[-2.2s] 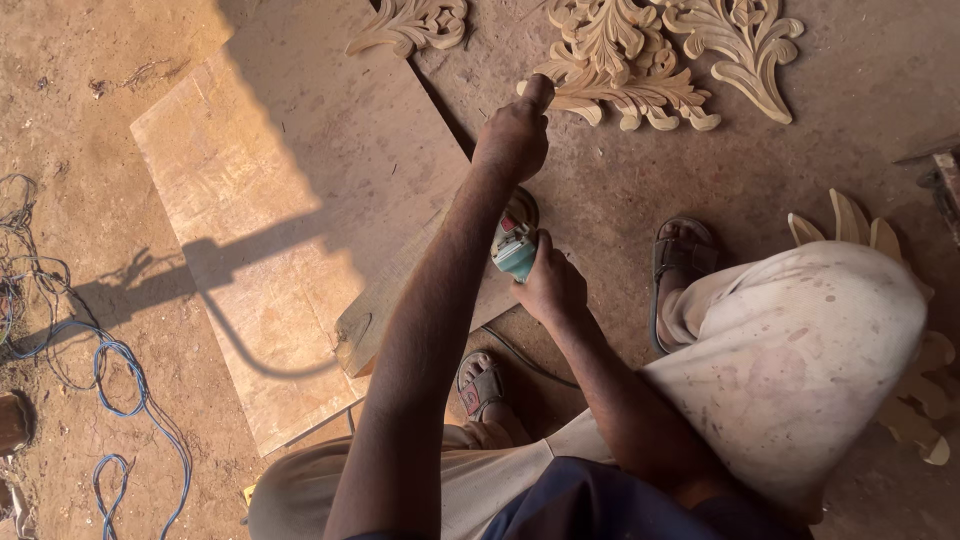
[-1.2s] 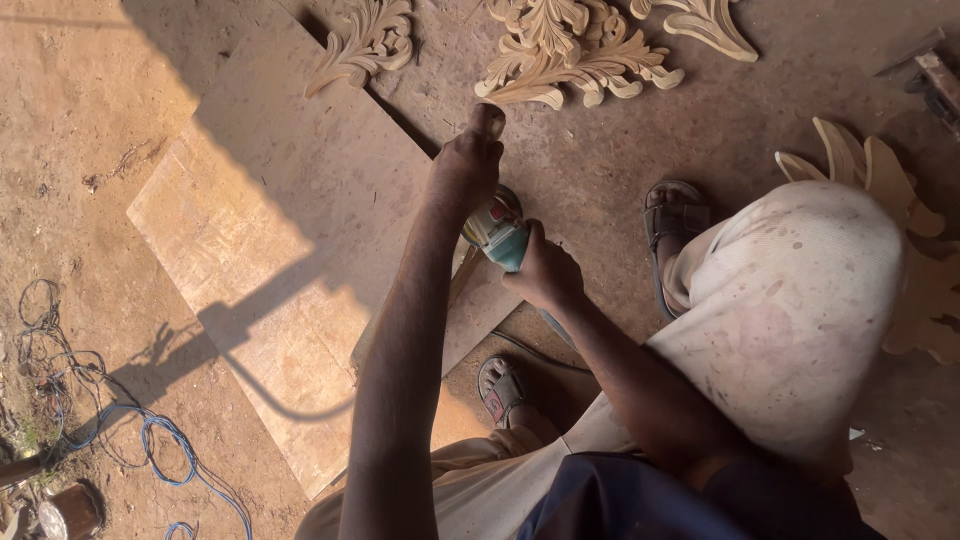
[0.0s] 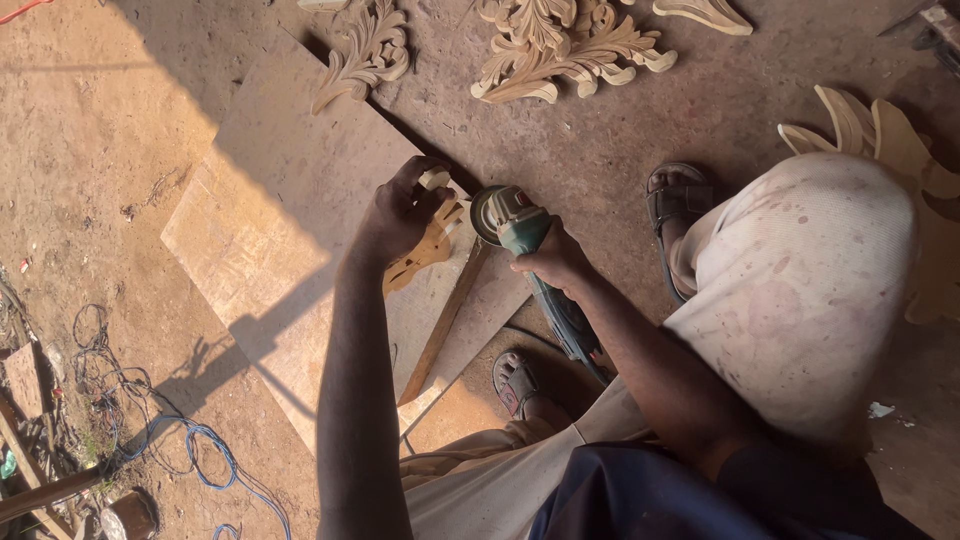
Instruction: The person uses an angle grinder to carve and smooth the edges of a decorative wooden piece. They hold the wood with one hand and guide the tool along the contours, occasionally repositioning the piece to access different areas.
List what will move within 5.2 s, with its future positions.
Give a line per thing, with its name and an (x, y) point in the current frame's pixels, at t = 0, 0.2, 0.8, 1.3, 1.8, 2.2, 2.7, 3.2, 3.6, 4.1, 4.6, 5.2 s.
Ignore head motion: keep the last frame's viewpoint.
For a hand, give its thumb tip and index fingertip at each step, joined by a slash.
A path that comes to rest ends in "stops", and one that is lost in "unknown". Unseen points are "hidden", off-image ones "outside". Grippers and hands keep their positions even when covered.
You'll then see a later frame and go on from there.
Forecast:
teal angle grinder: (537, 255) (528, 254) (528, 243) (522, 248) (530, 242) (533, 243) (531, 261) (502, 277) (496, 284) (495, 288) (492, 285) (507, 289)
carved wooden leaf ornament: (426, 237) (406, 245) (427, 238) (431, 240) (434, 238) (439, 238) (407, 247) (388, 259) (376, 272) (373, 282) (366, 284) (400, 281)
left hand: (445, 187)/(445, 164) (410, 202)/(404, 198) (464, 185)/(452, 173) (471, 182)/(455, 169) (483, 194)/(469, 178) (492, 198)/(479, 185) (413, 221)/(398, 221) (394, 240)/(376, 240) (372, 265)/(357, 263) (366, 286)/(351, 283) (349, 286)/(340, 286) (390, 340)/(388, 329)
right hand: (517, 269)/(536, 230) (508, 267)/(514, 229) (517, 265)/(542, 210) (516, 272)/(535, 217) (518, 270)/(541, 219) (522, 271)/(547, 222) (515, 271)/(502, 238) (487, 293)/(481, 247) (480, 295)/(472, 270) (479, 296)/(471, 276) (475, 295)/(471, 272) (489, 287)/(491, 268)

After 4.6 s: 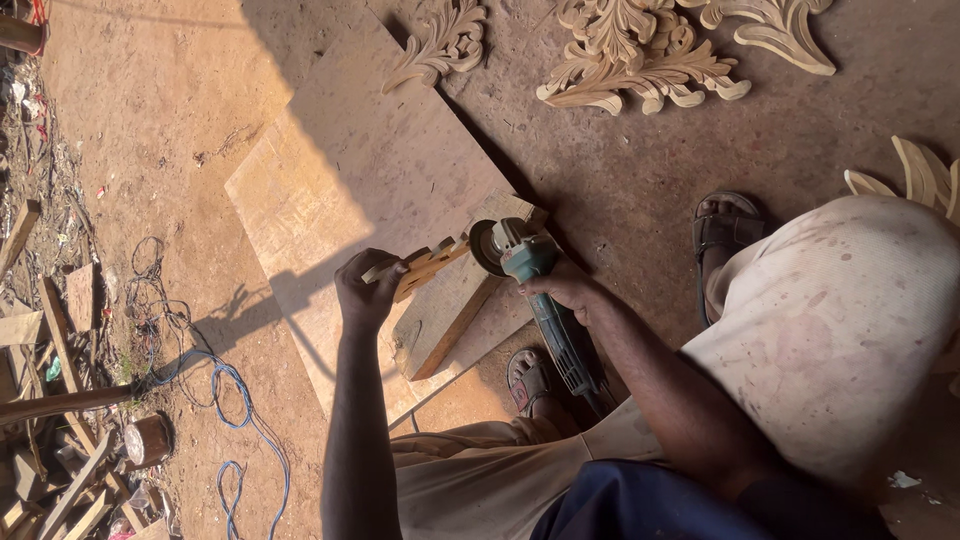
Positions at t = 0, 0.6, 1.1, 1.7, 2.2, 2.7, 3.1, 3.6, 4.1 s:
teal angle grinder: (540, 288) (556, 294) (558, 281) (556, 295) (541, 288) (545, 282) (539, 297) stops
carved wooden leaf ornament: (422, 264) (452, 267) (455, 299) (403, 224) (430, 207) (442, 205) (411, 202) (411, 200) (403, 183)
left hand: (406, 263)/(396, 261) (432, 322)/(432, 312) (456, 369)/(423, 358) (458, 297)/(415, 296) (483, 296)/(447, 281) (491, 296)/(456, 281) (463, 286)/(415, 280) (458, 301)/(410, 282) (410, 288)/(368, 265)
right hand: (522, 294)/(521, 272) (539, 289)/(543, 271) (544, 276)/(547, 268) (538, 299)/(541, 272) (519, 300)/(524, 249) (523, 296)/(535, 239) (519, 302)/(522, 269) (519, 301)/(521, 277) (523, 303)/(518, 280)

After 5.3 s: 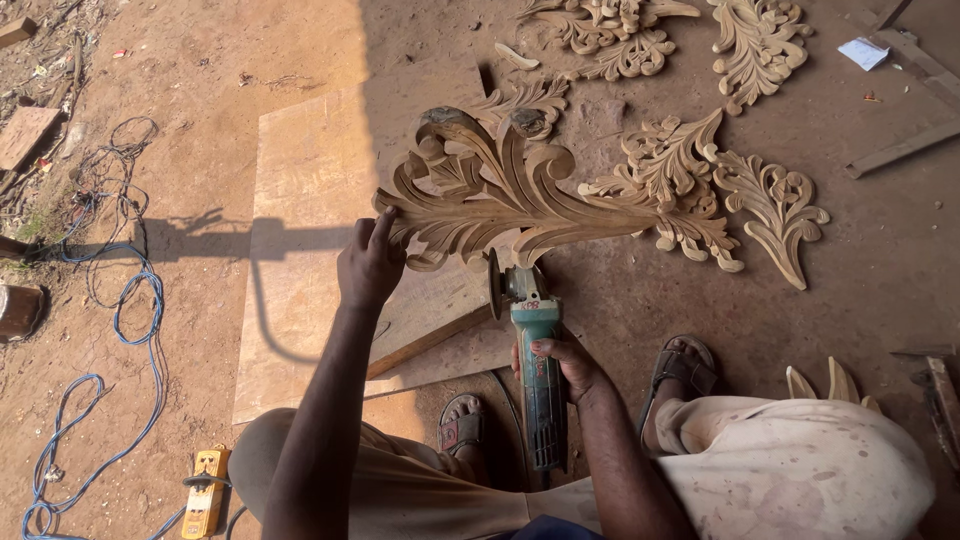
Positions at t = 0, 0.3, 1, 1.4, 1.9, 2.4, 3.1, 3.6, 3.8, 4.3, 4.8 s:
teal angle grinder: (537, 351) (539, 355) (547, 340) (548, 336) (571, 340) (577, 340) (570, 349) (560, 338) (556, 337) stops
carved wooden leaf ornament: (492, 198) (486, 182) (445, 180) (441, 266) (460, 288) (456, 285) (484, 239) (515, 230) (518, 227) (520, 226) (508, 226)
left hand: (393, 242)/(390, 206) (400, 236)/(384, 207) (428, 283)/(409, 251) (428, 325)/(405, 302) (462, 320)/(443, 312) (497, 246)/(469, 231) (500, 222)/(470, 213) (551, 229)/(527, 210) (557, 229)/(533, 212) (557, 232)/(535, 215) (541, 227)/(517, 210)
right hand: (536, 348)/(521, 332) (538, 349)/(521, 332) (539, 333)/(539, 310) (538, 328)/(539, 320) (562, 323)/(565, 318) (568, 325)/(573, 318) (554, 332)/(563, 322) (543, 326)/(563, 316) (541, 325)/(555, 313) (537, 326)/(559, 318) (536, 322)/(547, 313)

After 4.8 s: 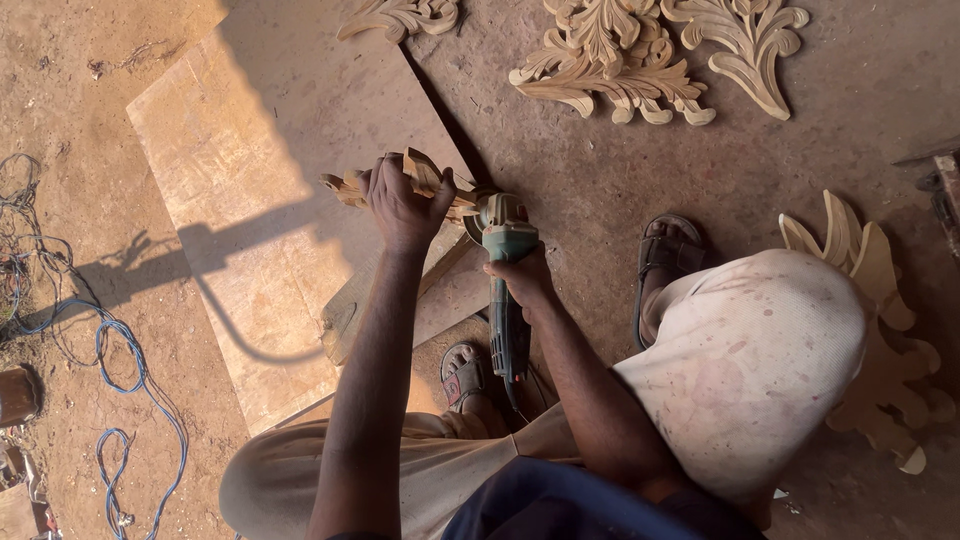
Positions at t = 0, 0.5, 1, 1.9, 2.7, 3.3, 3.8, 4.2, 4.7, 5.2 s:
teal angle grinder: (510, 273) (503, 275) (501, 276) (493, 280) (474, 290) (484, 284) (522, 266) (532, 263) (537, 263) (495, 255)
carved wooden leaf ornament: (408, 187) (388, 192) (362, 210) (346, 265) (343, 271) (352, 278) (400, 259) (406, 238) (403, 250) (356, 217)
left hand: (445, 172)/(408, 167) (407, 169)/(369, 169) (342, 187)/(309, 191) (285, 269)/(207, 297) (291, 279)/(228, 299) (302, 292)/(250, 315) (376, 313)/(348, 343) (407, 272)/(384, 268) (431, 229)/(414, 196) (370, 210)/(342, 198)
right hand: (487, 269)/(500, 250) (483, 272)/(491, 253) (483, 271)/(489, 253) (477, 272)/(483, 260) (456, 290)/(460, 278) (464, 285)/(471, 268) (508, 250)/(524, 232) (521, 245)/(540, 229) (521, 249)/(539, 232) (478, 249)/(494, 217)

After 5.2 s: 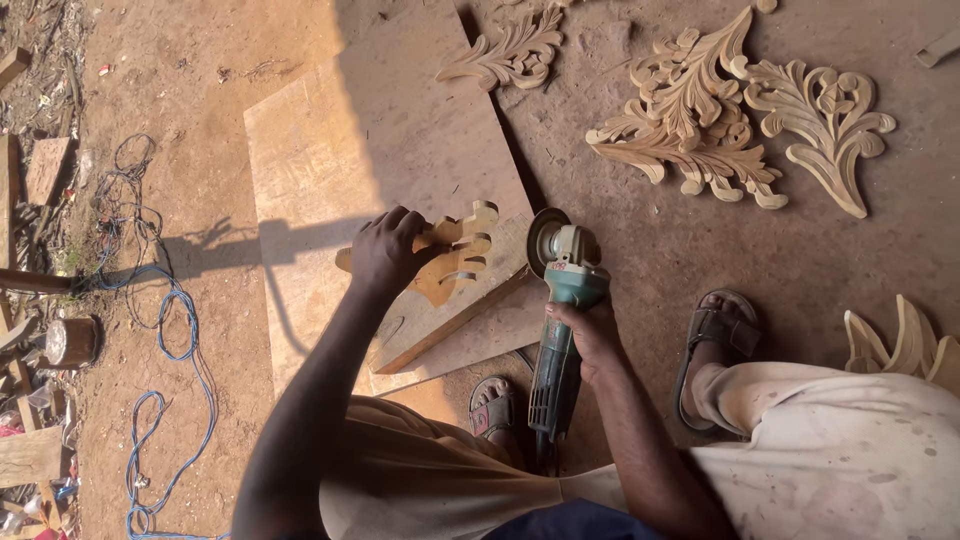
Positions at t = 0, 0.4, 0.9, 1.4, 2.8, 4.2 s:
teal angle grinder: (566, 320) (558, 325) (556, 323) (555, 319) (603, 297) (613, 298)
carved wooden leaf ornament: (435, 252) (443, 235) (448, 230) (439, 232) (449, 348) (415, 307)
left hand: (449, 248)/(425, 232) (457, 239)/(440, 235) (462, 235)/(445, 227) (451, 237)/(433, 226) (448, 302)/(429, 303) (377, 302)/(383, 287)
right hand: (551, 310)/(570, 280) (535, 319)/(542, 291) (535, 321)/(549, 283) (542, 315)/(545, 288) (587, 281)/(608, 247) (594, 285)/(622, 249)

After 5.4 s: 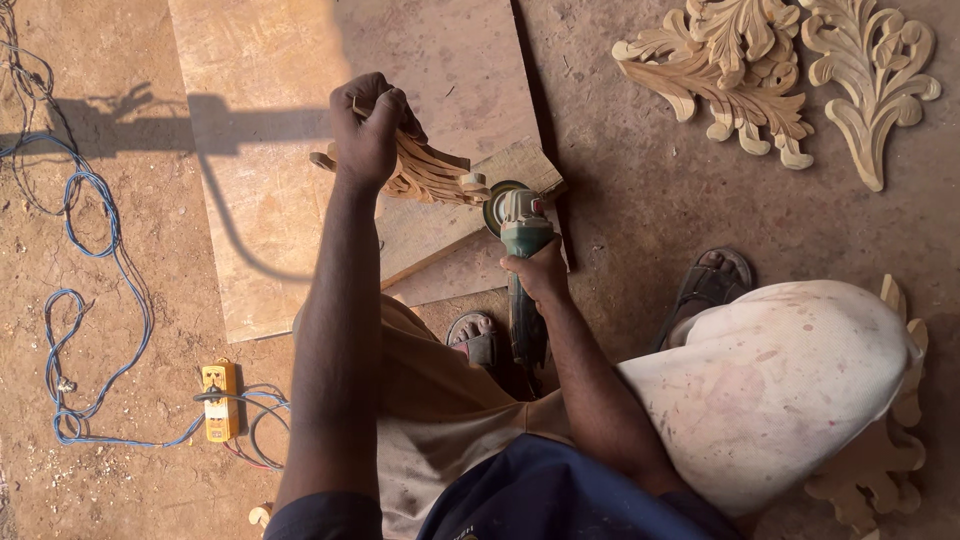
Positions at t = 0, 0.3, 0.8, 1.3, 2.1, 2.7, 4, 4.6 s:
teal angle grinder: (526, 264) (520, 260) (532, 257) (531, 257) (542, 262) (549, 265) (559, 274) (560, 281)
carved wooden leaf ornament: (408, 165) (391, 159) (383, 162) (401, 174) (439, 185) (440, 171) (382, 214) (383, 215)
left hand: (396, 92)/(391, 119) (371, 85)/(366, 111) (376, 78)/(372, 104) (428, 91)/(424, 120) (488, 103)/(481, 131) (452, 88)/(446, 115) (334, 173)/(301, 183) (386, 208)/(366, 201)
right hand: (505, 263)/(535, 236) (497, 257)/(532, 230) (508, 251)/(545, 226) (506, 254)/(535, 225) (523, 258)/(548, 227) (530, 263)/(567, 240) (541, 266)/(549, 252) (542, 277)/(551, 261)

